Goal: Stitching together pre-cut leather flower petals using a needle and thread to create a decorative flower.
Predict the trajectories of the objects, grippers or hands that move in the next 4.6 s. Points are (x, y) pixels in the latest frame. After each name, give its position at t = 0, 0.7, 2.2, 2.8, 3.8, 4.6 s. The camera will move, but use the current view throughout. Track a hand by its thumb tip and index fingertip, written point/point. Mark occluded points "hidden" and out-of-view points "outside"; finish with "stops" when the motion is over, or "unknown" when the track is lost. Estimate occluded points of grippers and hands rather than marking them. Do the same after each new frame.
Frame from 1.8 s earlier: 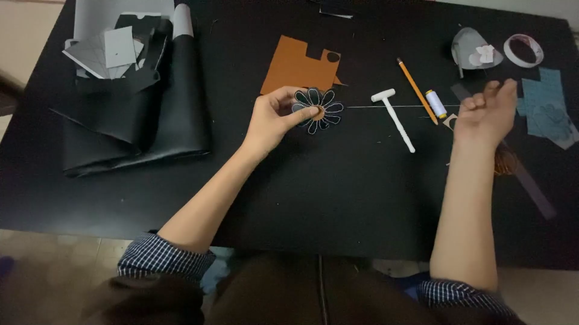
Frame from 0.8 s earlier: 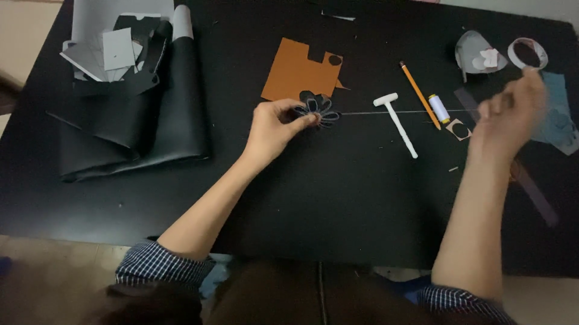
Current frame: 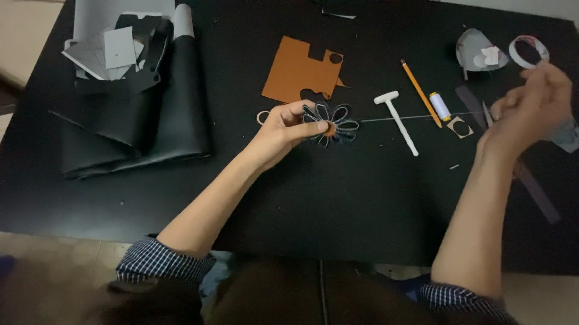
black leather flower with orange center: (330, 125) (333, 130) (302, 100) (333, 127) (329, 123) (333, 130)
needle with white thread: (418, 116) (403, 124) (399, 99) hidden hidden hidden
left hand: (325, 128)/(328, 121) (328, 129)/(329, 123) (300, 96)/(301, 98) (333, 124)/(333, 118) (332, 117)/(335, 115) (334, 121)/(333, 127)
right hand: (538, 73)/(532, 72) (473, 74)/(477, 68) (518, 79)/(518, 73) (338, 123)/(341, 114) (344, 133)/(338, 126) (354, 133)/(346, 129)

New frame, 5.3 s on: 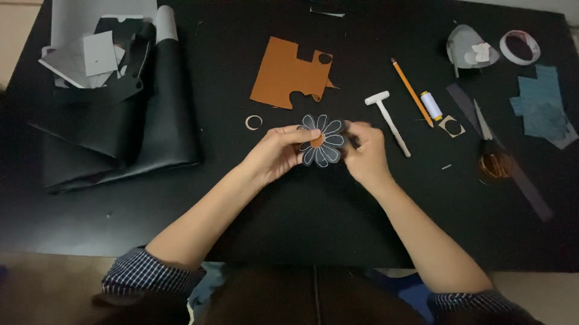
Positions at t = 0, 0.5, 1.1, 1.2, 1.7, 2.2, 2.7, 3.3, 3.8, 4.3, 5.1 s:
black leather flower with orange center: (320, 140) (324, 139) (323, 138) (325, 139) (333, 142) (305, 108) (295, 98) (258, 92) (233, 77) (261, 79) (319, 119)
needle with white thread: hidden hidden hidden hidden hidden (310, 131) (310, 124) (330, 94) (316, 104) (324, 126) (322, 134)
left hand: (318, 131)/(321, 132) (322, 130)/(326, 128) (322, 130)/(326, 128) (322, 131)/(325, 129) (329, 142)/(330, 135) (301, 117)/(302, 113) (290, 109)/(286, 105) (258, 91)/(255, 91) (230, 79)/(228, 78) (257, 80)/(255, 77) (319, 127)/(314, 118)
right hand: (334, 138)/(329, 144) (330, 136)/(327, 130) (325, 134)/(325, 131) (325, 137)/(325, 130) (334, 141)/(332, 131) (348, 107)/(342, 117) (316, 137)/(319, 155) (396, 94)/(394, 95) (421, 89)/(410, 100) (391, 103)/(380, 96) (328, 134)/(321, 127)

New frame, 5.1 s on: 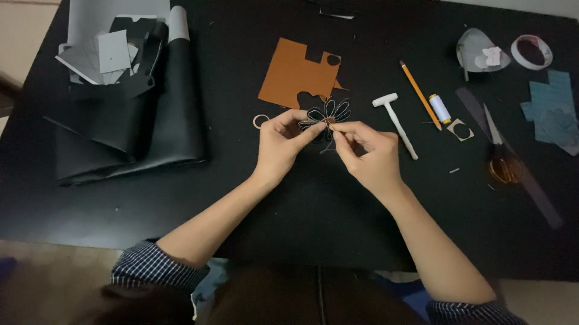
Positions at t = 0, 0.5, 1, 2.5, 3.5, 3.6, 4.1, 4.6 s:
black leather flower with orange center: (327, 118) (326, 119) (327, 122) (337, 132) (330, 120) stops
needle with white thread: (329, 134) (329, 133) (330, 140) (330, 162) (328, 141) stops
left hand: (326, 127)/(322, 117) (327, 127)/(323, 117) (323, 132)/(326, 121) (336, 148)/(338, 138) (326, 127)/(325, 118) stops
right hand: (335, 133)/(328, 126) (337, 132)/(329, 128) (336, 133)/(327, 130) (353, 135)/(335, 139) (330, 138)/(326, 152) (331, 138)/(328, 154) (329, 133)/(324, 142) (329, 139)/(325, 153)

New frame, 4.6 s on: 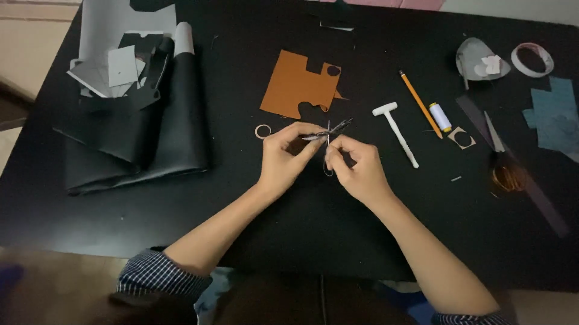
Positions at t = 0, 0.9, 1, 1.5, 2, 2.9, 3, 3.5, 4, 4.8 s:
black leather flower with orange center: (327, 133) (304, 112) (280, 98) (299, 106) (334, 148) (318, 135) (316, 134) (322, 142) (317, 134) (320, 142)
needle with white thread: (328, 149) (316, 131) (303, 124) (289, 137) (310, 164) (391, 124) (391, 125) (401, 126) (395, 127) (347, 150)
left hand: (323, 139)/(326, 131) (301, 119)/(301, 110) (279, 104)/(278, 98) (294, 108)/(291, 100) (330, 148)/(328, 141) (314, 134)/(312, 130) (313, 134)/(311, 132) (318, 141)/(319, 137) (315, 137)/(316, 127) (324, 138)/(324, 139)
right hand: (329, 149)/(325, 163) (328, 141)/(318, 144) (322, 150)/(313, 144) (391, 120)/(375, 120) (334, 146)/(335, 143) (479, 93)/(473, 95) (482, 94)/(477, 94) (504, 95)/(500, 91) (486, 96)/(484, 84) (343, 131)/(341, 131)

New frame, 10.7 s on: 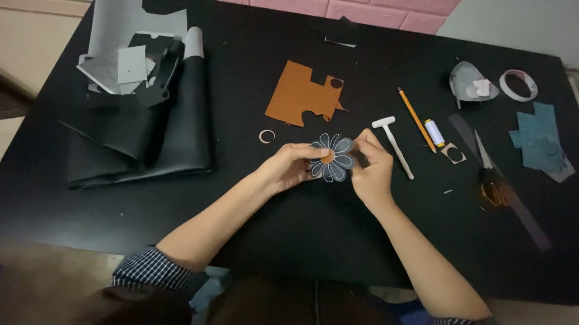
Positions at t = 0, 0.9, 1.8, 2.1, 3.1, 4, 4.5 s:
left hand: (327, 153)/(329, 153) (322, 150)/(321, 152) (322, 154)/(320, 156) (322, 154)/(319, 156) (321, 150)/(317, 153) (325, 159)/(320, 159) (326, 149)/(321, 151)
right hand: (345, 153)/(339, 157) (335, 157)/(331, 156) (328, 157)/(326, 162) (329, 158)/(326, 161) (330, 153)/(328, 157) (329, 159)/(330, 165) (340, 151)/(333, 152)

